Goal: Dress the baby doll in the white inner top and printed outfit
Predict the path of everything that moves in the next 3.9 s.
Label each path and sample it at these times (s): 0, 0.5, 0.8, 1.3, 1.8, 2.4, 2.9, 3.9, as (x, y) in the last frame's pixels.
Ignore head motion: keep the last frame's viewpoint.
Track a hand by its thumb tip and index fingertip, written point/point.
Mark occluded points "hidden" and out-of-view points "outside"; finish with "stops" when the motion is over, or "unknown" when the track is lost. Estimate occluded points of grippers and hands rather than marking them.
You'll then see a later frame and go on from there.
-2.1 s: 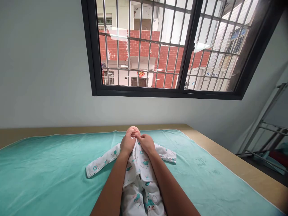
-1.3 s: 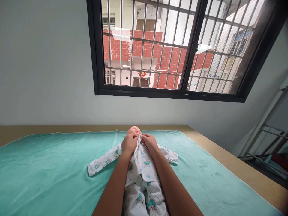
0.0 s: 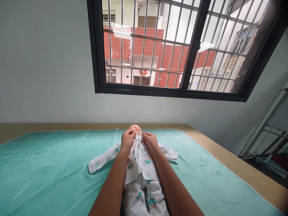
left hand: (135, 133)/(137, 134) (137, 134)/(139, 136) (137, 134)/(138, 135) (138, 134)/(139, 134) (137, 134)/(137, 130) (137, 137)/(137, 131) stops

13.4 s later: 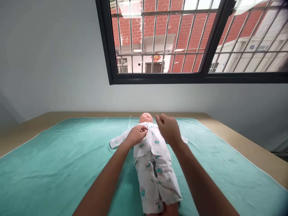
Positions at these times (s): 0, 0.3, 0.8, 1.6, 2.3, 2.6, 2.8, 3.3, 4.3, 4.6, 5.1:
right hand: (158, 117)/(163, 126) (152, 127)/(152, 130) (153, 130)/(153, 132) (150, 129)/(151, 132) (149, 129)/(150, 130) (150, 129)/(150, 130) (150, 130)/(150, 130) (148, 131)/(149, 130) (148, 130)/(149, 128) (149, 130)/(150, 129) (151, 129)/(151, 128)

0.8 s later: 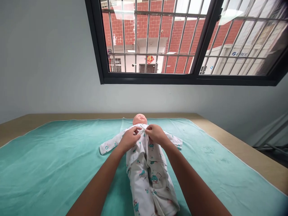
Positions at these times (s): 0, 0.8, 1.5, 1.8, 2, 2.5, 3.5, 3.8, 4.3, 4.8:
left hand: (139, 135)/(142, 131) (141, 131)/(142, 130) (140, 130)/(141, 133) (141, 131)/(141, 133) (141, 131)/(141, 133) (142, 130)/(142, 133) (140, 131)/(141, 133) (142, 131)/(142, 133) (143, 131)/(141, 134) (139, 148)/(140, 151)
right hand: (147, 132)/(147, 134) (144, 131)/(145, 134) (143, 131)/(144, 133) (144, 131)/(144, 132) (144, 132)/(144, 132) (141, 133)/(142, 132) (142, 132)/(143, 130) (142, 132)/(144, 131) (145, 131)/(145, 130) (145, 148)/(147, 146)

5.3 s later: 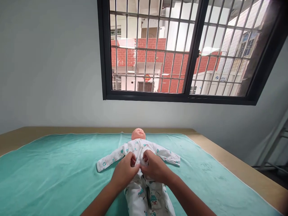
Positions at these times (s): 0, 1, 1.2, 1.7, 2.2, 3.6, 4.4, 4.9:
left hand: (138, 165)/(135, 164) (135, 158)/(136, 160) (138, 156)/(138, 158) (143, 156)/(141, 160) (141, 155)/(139, 163) (138, 156)/(137, 165) (126, 188)/(127, 183) (119, 185)/(122, 183)
right hand: (145, 167)/(146, 162) (142, 157)/(145, 159) (145, 154)/(147, 158) (144, 154)/(144, 159) (143, 154)/(144, 161) (142, 158)/(143, 162) (164, 186)/(162, 179) (170, 180)/(169, 182)

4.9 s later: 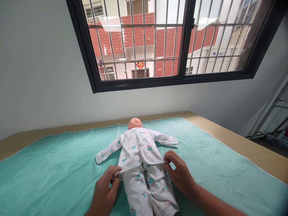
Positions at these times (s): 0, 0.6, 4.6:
white printed baby top: (140, 146) (138, 147) (133, 150)
left hand: (117, 174)/(120, 172) (122, 174)/(126, 173) (135, 124)/(143, 123)
right hand: (167, 163)/(166, 164) (161, 174)/(151, 173) (196, 147)/(193, 142)

